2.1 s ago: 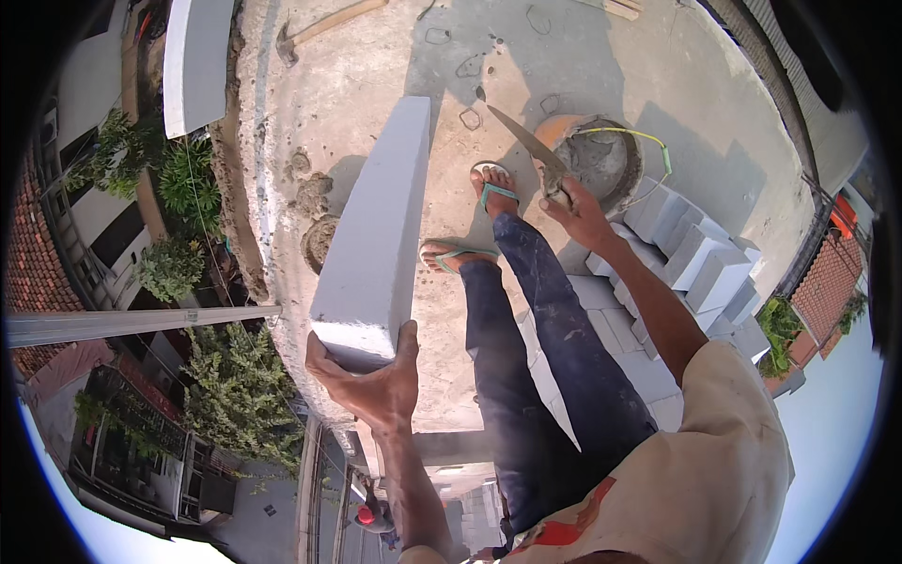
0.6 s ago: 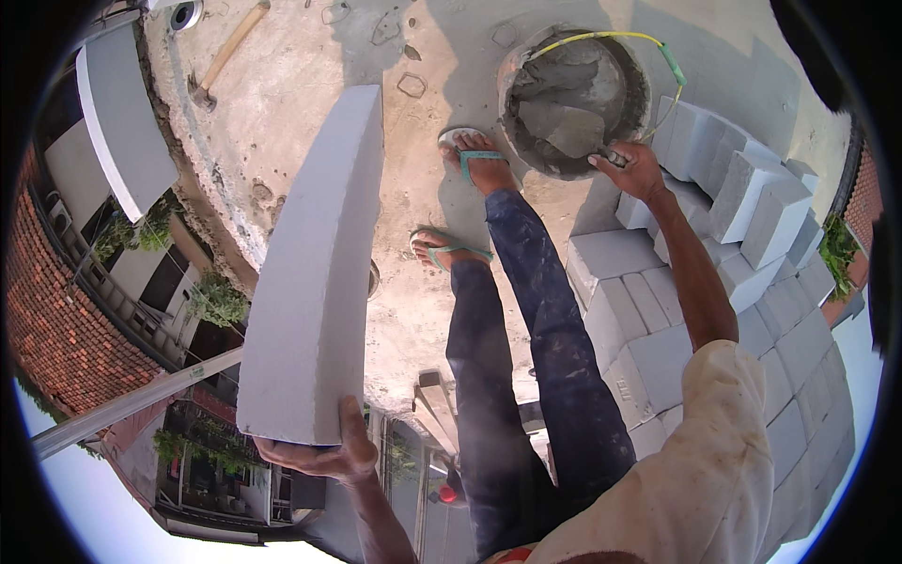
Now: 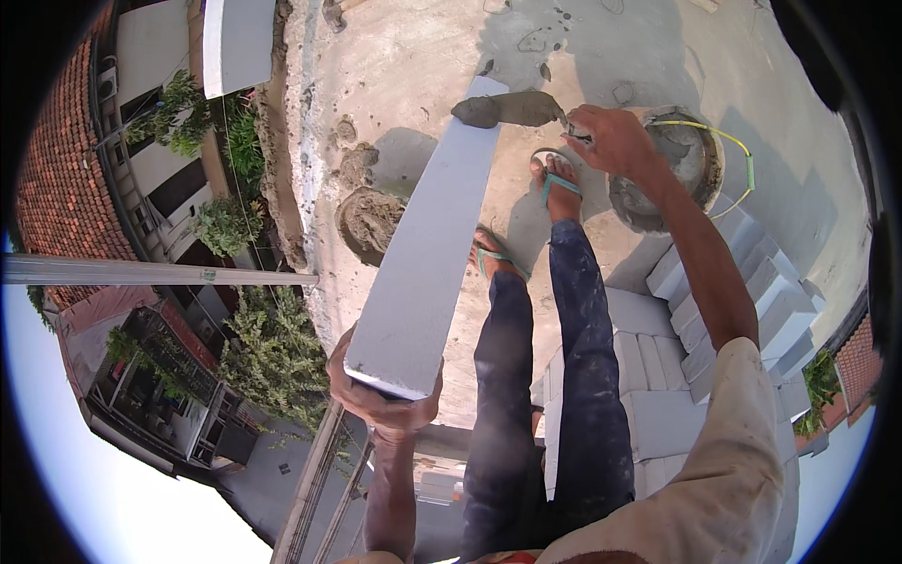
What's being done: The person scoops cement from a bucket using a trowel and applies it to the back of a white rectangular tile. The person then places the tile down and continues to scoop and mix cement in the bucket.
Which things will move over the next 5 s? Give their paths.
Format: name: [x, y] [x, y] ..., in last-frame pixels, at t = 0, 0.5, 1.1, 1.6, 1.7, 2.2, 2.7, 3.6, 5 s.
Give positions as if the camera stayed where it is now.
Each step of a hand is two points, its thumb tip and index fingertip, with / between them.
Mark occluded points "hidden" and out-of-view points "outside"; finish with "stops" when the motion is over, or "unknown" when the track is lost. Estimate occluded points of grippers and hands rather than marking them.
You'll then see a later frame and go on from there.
white rectangular concrete block: [430, 247] [426, 257] [426, 258] [411, 250] [407, 254] [395, 241] [411, 221] [411, 235] [419, 244]
metal trowel: [528, 110] [498, 193] [501, 126] [465, 270] [477, 315] [652, 241] [660, 174] [575, 159] [523, 103]
left hand: [433, 361]/[353, 336] [452, 358]/[357, 340] [440, 351]/[359, 337] [441, 338]/[348, 317] [437, 341]/[343, 322] [412, 340]/[317, 325] [406, 353]/[310, 335] [413, 364]/[332, 351] [408, 367]/[352, 349]
right hand: [572, 139]/[572, 119] [569, 261]/[568, 234] [559, 188]/[561, 161] [565, 354]/[555, 323] [567, 387]/[547, 357] [655, 321]/[666, 303] [659, 218]/[672, 219] [591, 208]/[596, 194] [555, 145]/[552, 129]

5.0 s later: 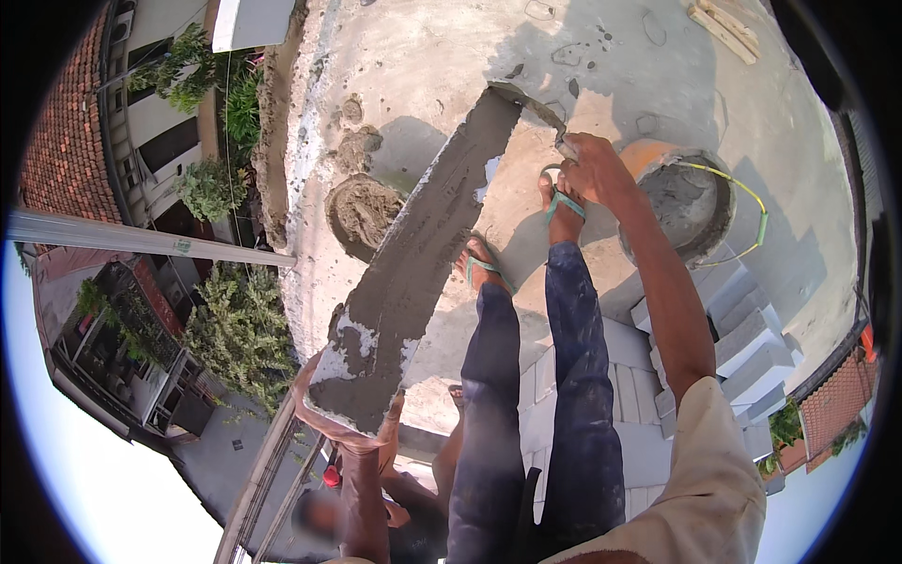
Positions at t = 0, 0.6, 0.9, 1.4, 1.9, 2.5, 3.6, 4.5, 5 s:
white rectangular concrete block: [416, 254] [403, 271] [409, 240] [429, 216] [387, 188] [571, 143] [621, 38] [524, 73] [556, 125]
metal trowel: [543, 116] [483, 300] [523, 322] [677, 233] [647, 229] [703, 254] [670, 251] [634, 249] [605, 248]
left hand: [391, 387]/[331, 363] [425, 348]/[324, 307] [427, 321]/[312, 273] [440, 336]/[317, 286] [383, 334]/[287, 316] [539, 274]/[409, 218] [647, 208]/[533, 58] [726, 41]/outside [370, 394]/[361, 387]
right hand: [569, 165]/[568, 148] [601, 404]/[588, 375] [591, 404]/[588, 387] [671, 268]/[678, 266] [646, 267]/[652, 266] [742, 342]/[775, 313] [663, 316]/[674, 282] [602, 54]/[567, 23] [673, 176]/[632, 69]

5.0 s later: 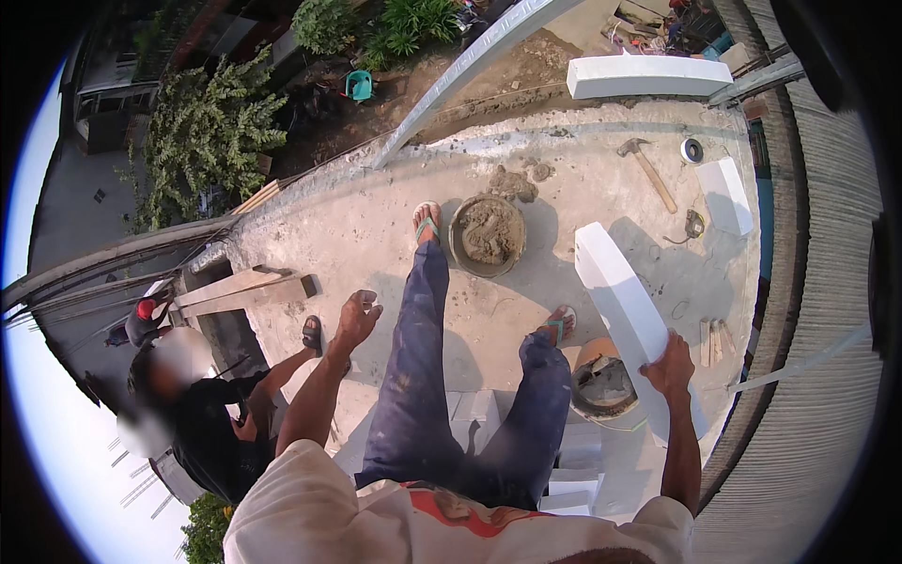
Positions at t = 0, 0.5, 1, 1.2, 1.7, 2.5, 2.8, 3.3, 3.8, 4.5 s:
white rectangular concrete block: [631, 317] [604, 184] [485, 41] [458, 42] [423, 86] [475, 98] [475, 100] [462, 98] [489, 91] [490, 89]
dark green bucket of mortar: [486, 234] [486, 234] [486, 234] [486, 234] [486, 234] [486, 234] [486, 234] [486, 234] [508, 224] [576, 196]
left hand: [379, 308]/[372, 296] [383, 102]/[378, 81] [411, 45]/[429, 10] [380, 74]/[386, 33] [391, 123]/[375, 84] [413, 129]/[403, 99] [415, 132]/[411, 106] [413, 125]/[403, 90] [413, 130]/[407, 94] [408, 133]/[399, 95]
right hand: [645, 370]/[671, 332] [632, 266]/[670, 211] [543, 72]/[542, 19] [504, 62]/[490, 17] [504, 89]/[480, 57] [518, 96]/[491, 66] [519, 99]/[490, 67] [526, 177]/[539, 179] [538, 180]/[545, 183] [655, 183]/[676, 169]

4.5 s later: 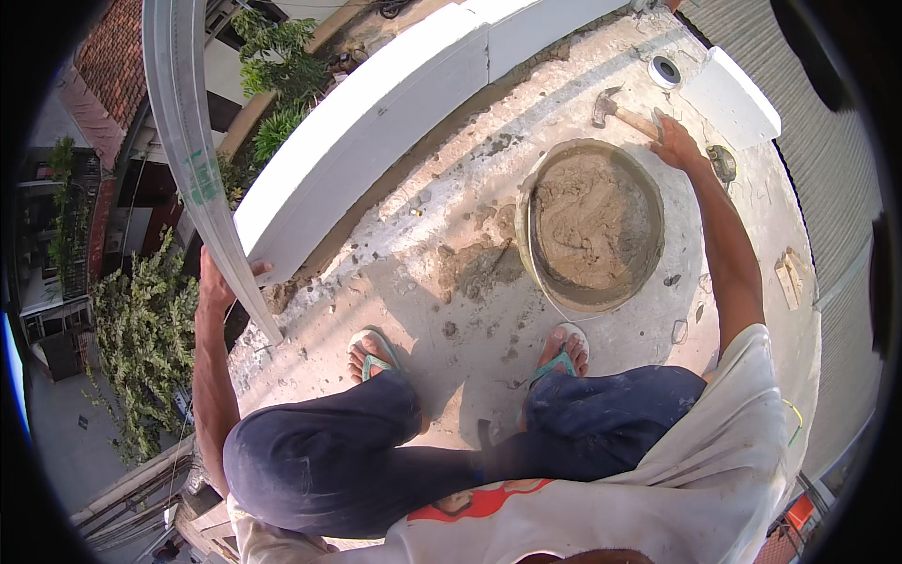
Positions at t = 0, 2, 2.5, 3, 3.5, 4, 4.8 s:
white rectangular concrete block: [359, 134] [263, 158] [348, 110] [354, 108] [361, 108] [313, 151] [254, 220]
claw hammer with wooden handle: [634, 121] [473, 249] [470, 181] [469, 157] [494, 80] [498, 47] [364, 126]
left hand: [271, 272]/[235, 218] [286, 234]/[275, 158] [308, 205]/[296, 151] [309, 202]/[296, 145] [288, 197]/[288, 165] [302, 204]/[301, 156] [249, 249]/[262, 222]
right hand: [648, 145]/[658, 111] [444, 252]/[453, 249] [475, 158]/[463, 168] [471, 141]/[460, 149] [475, 98]/[507, 65] [495, 71]/[510, 40] [411, 138]/[398, 123]

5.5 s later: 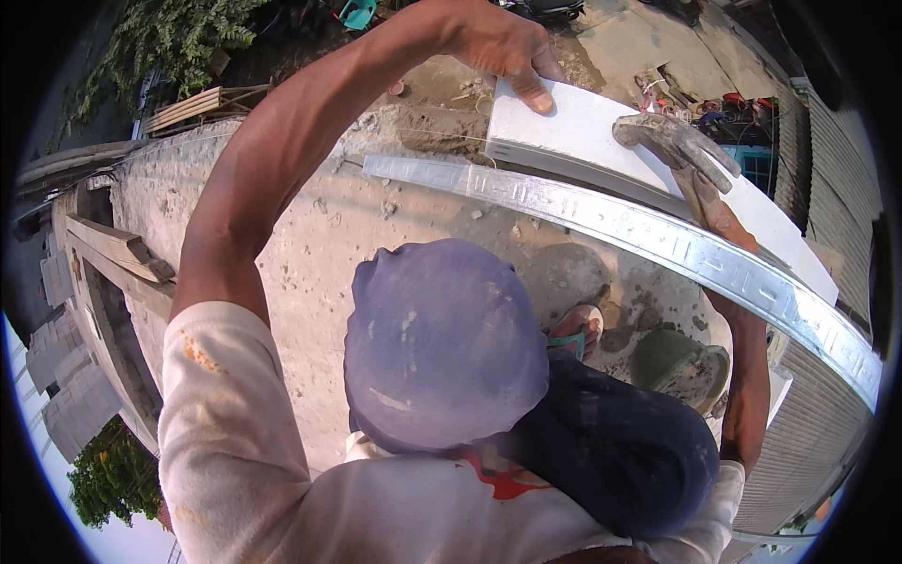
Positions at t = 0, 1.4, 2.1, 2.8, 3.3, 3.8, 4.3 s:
white rectangular concrete block: [606, 141] [650, 151] [627, 153] stops
claw hammer with wooden handle: [695, 183] [662, 176] [806, 321] [792, 300] [770, 274] hidden [434, 43]
left hand: [529, 92]/[528, 83] [525, 109]/[530, 92] [702, 189]/[684, 153] [692, 189]/[684, 147] [696, 187]/[680, 158] [663, 164]/[663, 141] [675, 160]/[685, 147]
right hand: [712, 253]/[717, 229] [667, 244]/[669, 221] [797, 321]/[820, 309] [776, 303]/[797, 288] [759, 303]/[774, 279] unknown

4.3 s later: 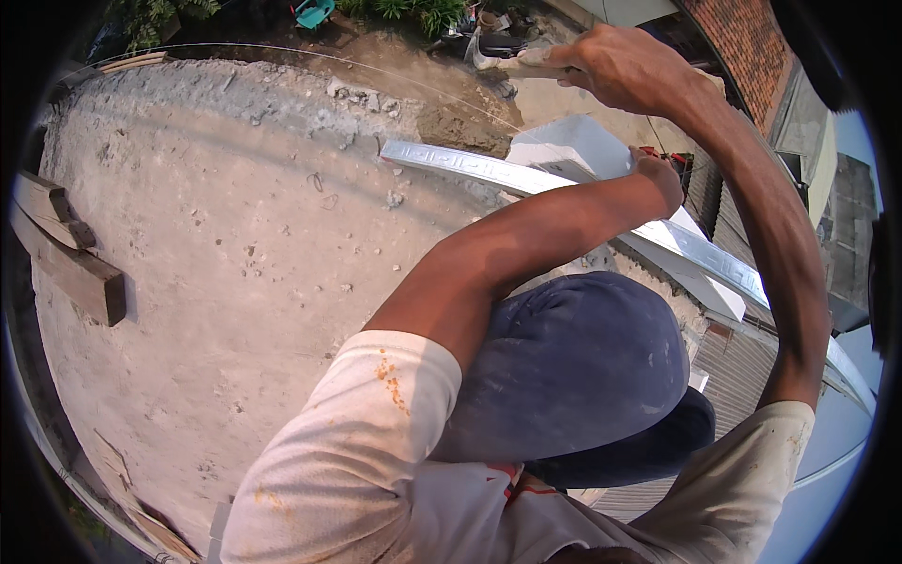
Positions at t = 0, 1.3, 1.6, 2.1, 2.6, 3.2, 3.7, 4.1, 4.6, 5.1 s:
claw hammer with wooden handle: [543, 65] [529, 10] [792, 400] [675, 338] [705, 261] [699, 255] [689, 253] [672, 334] [705, 325] [700, 317]
left hand: [653, 201]/[658, 193] [622, 184]/[620, 182] [666, 216]/[684, 183] [517, 149]/[510, 109] [536, 174]/[545, 110] [525, 171]/[540, 110] [538, 173]/[541, 112] [428, 170]/[437, 146] [679, 213]/[678, 184] [664, 235]/[692, 214]
right hand: [572, 74]/[554, 57] [613, 68]/[607, 39] [815, 377]/[817, 360] [666, 353]/[661, 343] [681, 294]/[676, 288] [672, 291]/[672, 281] [672, 287]/[681, 278] [667, 339]/[680, 326] [703, 321]/[717, 321] [700, 314]/[706, 315]

